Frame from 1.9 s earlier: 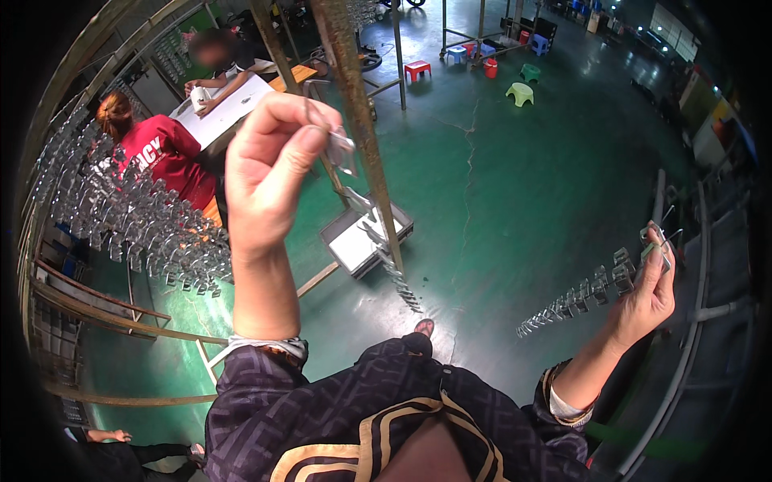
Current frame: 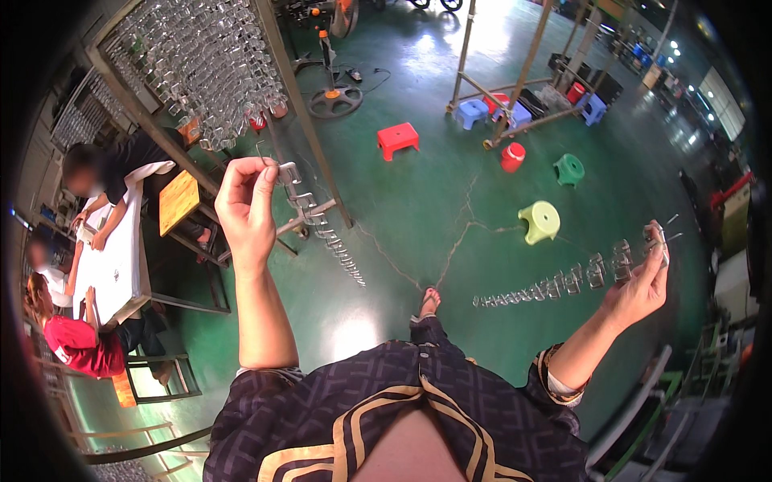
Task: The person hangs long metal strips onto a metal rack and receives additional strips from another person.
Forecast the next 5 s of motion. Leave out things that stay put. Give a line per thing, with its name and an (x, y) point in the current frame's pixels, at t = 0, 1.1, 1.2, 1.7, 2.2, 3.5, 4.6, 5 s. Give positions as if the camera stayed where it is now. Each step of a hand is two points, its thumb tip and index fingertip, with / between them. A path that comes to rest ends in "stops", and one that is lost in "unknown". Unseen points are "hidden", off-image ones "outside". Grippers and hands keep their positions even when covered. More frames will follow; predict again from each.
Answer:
wire strip of metal buckles: (323, 229) (357, 17) (355, 15) (346, 15) (318, 8) outside (226, 20) (187, 47)
pair of metal buckle strips: (577, 280) (474, 20) (470, 14) outside (393, 0) (251, 10) (222, 27) (212, 32)
left hand: (272, 169)/(269, 167) (332, 1)/(331, 2) outside/(329, 0) outside outside outside outside (158, 13)/(157, 15)
right hand: (660, 248)/(656, 229) outside outside outside outside (239, 2)/(235, 4) (198, 15)/(195, 18) (191, 20)/(188, 23)

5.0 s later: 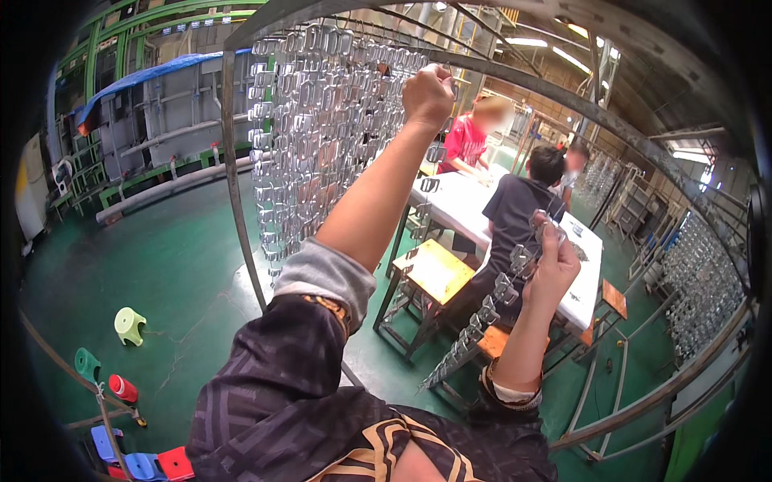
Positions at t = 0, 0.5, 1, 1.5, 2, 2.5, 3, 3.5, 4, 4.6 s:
pair of metal buckle strips: (495, 301) (515, 306) (514, 307) (478, 289) (427, 258) (399, 219) (376, 210) (345, 200) (347, 206) (348, 196)
left hand: (451, 78)/(445, 79) (449, 50)/(446, 55) (440, 57)/(440, 58) (491, 125)/(489, 124) (472, 152)/(472, 148) (424, 64)/(420, 66) (393, 33)/(383, 27) (315, 57)/(310, 47) (257, 83)/(258, 79) (249, 130)/(249, 126)
right hand: (549, 225)/(543, 217) (574, 242)/(567, 235) (565, 242)/(560, 234) (531, 201)/(522, 194) (480, 168)/(467, 164) (443, 86)/(429, 85) (413, 38)/(394, 34) (388, 28)/(367, 26) (391, 32)/(366, 33) (398, 38)/(379, 38)

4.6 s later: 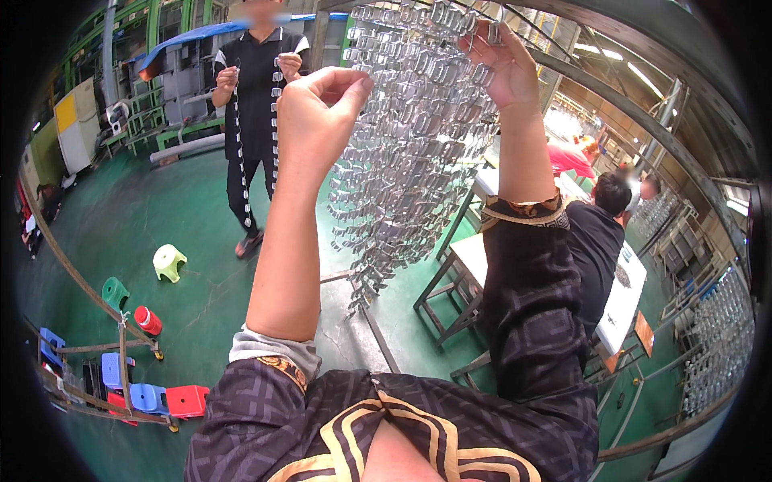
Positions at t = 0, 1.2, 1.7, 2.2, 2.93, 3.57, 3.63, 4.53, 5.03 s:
wire strip of metal buckles: (240, 157) (240, 157) (161, 162) (169, 176) (285, 233) (425, 282) (429, 290) (479, 166) (453, 144)
wire strip of metal buckles: (275, 139) (275, 139) (275, 139) (275, 139) (221, 163) (225, 151) (231, 151) (239, 196) (242, 195)
left hand: (365, 85)/(363, 82) (205, 105)/(198, 100) (190, 107)/(191, 109) (195, 107)/(200, 109) (223, 90)/(224, 90) (223, 54)/(225, 58) (223, 51)/(225, 56) (198, 85)/(196, 92) (199, 99)/(196, 106)
right hand: (507, 32)/(489, 28) (226, 137)/(230, 131) (206, 126)/(203, 124) (196, 129)/(191, 133) (271, 194)/(267, 179) (493, 174)/(479, 165) (510, 173)/(497, 164) (537, 58)/(527, 53) (516, 40)/(512, 41)

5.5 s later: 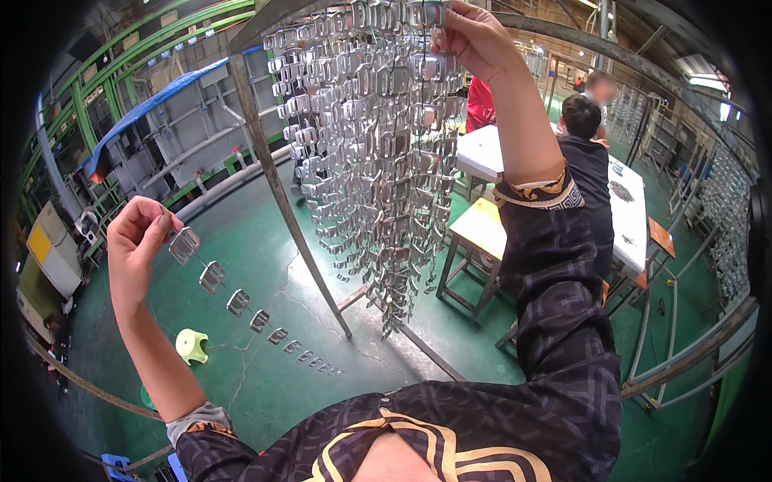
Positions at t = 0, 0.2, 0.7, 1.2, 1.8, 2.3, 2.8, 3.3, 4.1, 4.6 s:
wire strip of metal buckles: (427, 163) (429, 163) (413, 202) hidden hidden hidden hidden hidden hidden hidden
wire strip of metal buckles: (257, 318) (262, 319) (277, 314) (376, 300) (476, 305) (514, 239) (509, 182) (460, 147) (462, 179) (442, 195)
left hand: (164, 213)/(161, 222) (171, 218)/(168, 226) (207, 221)/(206, 223) (359, 214)/(356, 210) (497, 203)/(493, 201) (431, 217)/(435, 195) (327, 239)/(324, 216) (281, 251)/(274, 233) (265, 259)/(261, 245) (276, 275)/(270, 263)
right hand: (441, 12)/(443, 17) (442, 14)/(436, 14) (492, 33)/(479, 29) (386, 294)/(404, 244) (494, 228)/(502, 217) (539, 101)/(526, 104) (524, 31)/(505, 32) (483, 9)/(462, 16) (475, 19)/(461, 24) (487, 30)/(475, 30)

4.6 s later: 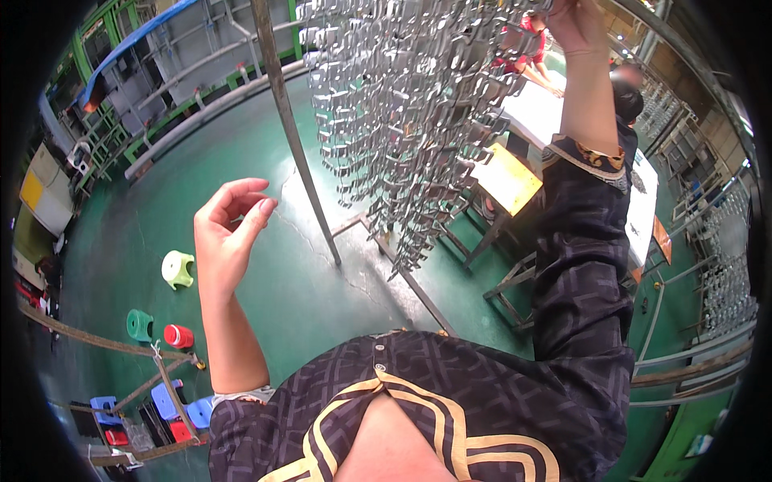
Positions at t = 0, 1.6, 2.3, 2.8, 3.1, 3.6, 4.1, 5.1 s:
wire strip of metal buckles: hidden hidden hidden outside outside (301, 1) (288, 1) (290, 2)
wire strip of metal buckles: hidden hidden hidden (351, 4) (351, 4) (351, 4) (351, 4) (332, 16)
left hand: (269, 202)/(264, 187) (213, 245)/(209, 245) (222, 111)/(222, 112) (267, 40)/(268, 40) (289, 6)/(290, 6) outside outside outside
right hand: outside (227, 198)/(232, 193) (276, 142)/(286, 144) (301, 58)/(307, 59) (306, 23)/(310, 23) outside outside outside

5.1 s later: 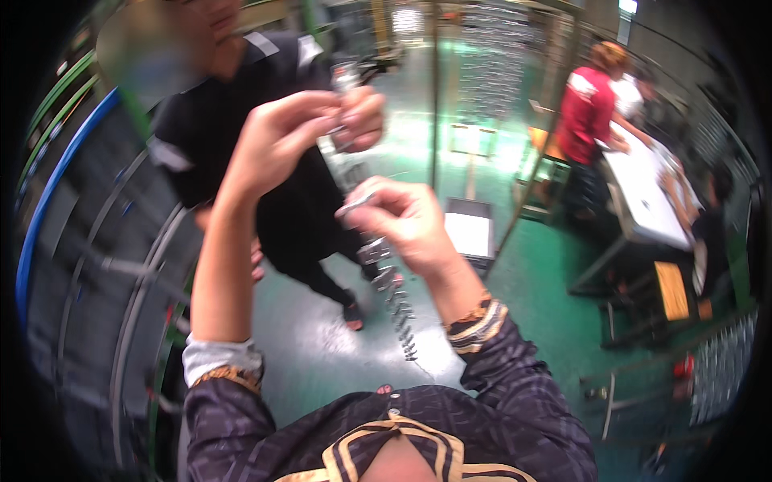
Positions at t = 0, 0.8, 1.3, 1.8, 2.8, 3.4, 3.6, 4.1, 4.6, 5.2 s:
wire strip of metal buckles: (388, 280) (521, 367) outside hidden hidden hidden hidden hidden hidden hidden
wire strip of metal buckles: (355, 178) (436, 234) (555, 345) (630, 440) (697, 430) (705, 410) (710, 399) (720, 368) (729, 338) (722, 350)
left hand: (330, 120)/(340, 102) (499, 144)/(489, 145) unknown
right hand: (350, 215)/(348, 214) (559, 349)/(564, 342) unknown

